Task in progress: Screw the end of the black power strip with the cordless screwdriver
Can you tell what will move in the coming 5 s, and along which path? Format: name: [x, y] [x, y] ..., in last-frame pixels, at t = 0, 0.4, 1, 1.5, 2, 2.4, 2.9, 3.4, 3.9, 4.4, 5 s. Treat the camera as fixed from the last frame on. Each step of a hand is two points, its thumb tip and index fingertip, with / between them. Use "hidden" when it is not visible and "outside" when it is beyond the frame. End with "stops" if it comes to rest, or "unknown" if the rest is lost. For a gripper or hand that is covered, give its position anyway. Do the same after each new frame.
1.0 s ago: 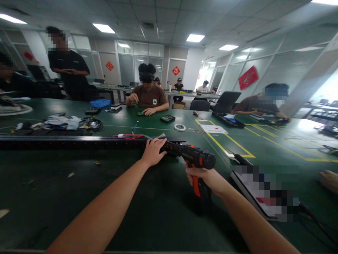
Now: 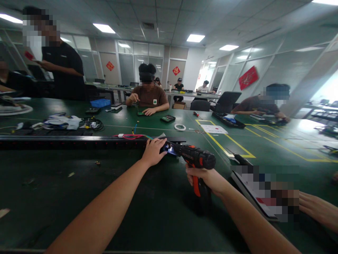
right hand: [187, 171]/[188, 171] [187, 171]/[188, 171] [186, 171]/[186, 170] [186, 170]/[187, 169] [186, 170]/[188, 170] [186, 170]/[188, 170] [186, 170]/[188, 170] [186, 170]/[187, 170] [186, 170]/[188, 170] [186, 170]/[188, 170] [187, 171]/[184, 164]

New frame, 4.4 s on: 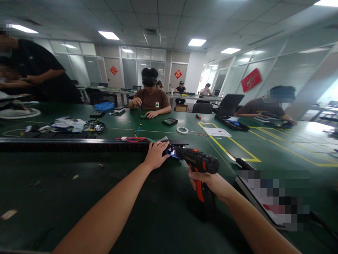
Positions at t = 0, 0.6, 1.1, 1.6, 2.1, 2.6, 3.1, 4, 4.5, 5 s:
right hand: [189, 175]/[191, 175] [191, 175]/[187, 169] [190, 175]/[191, 175] stops

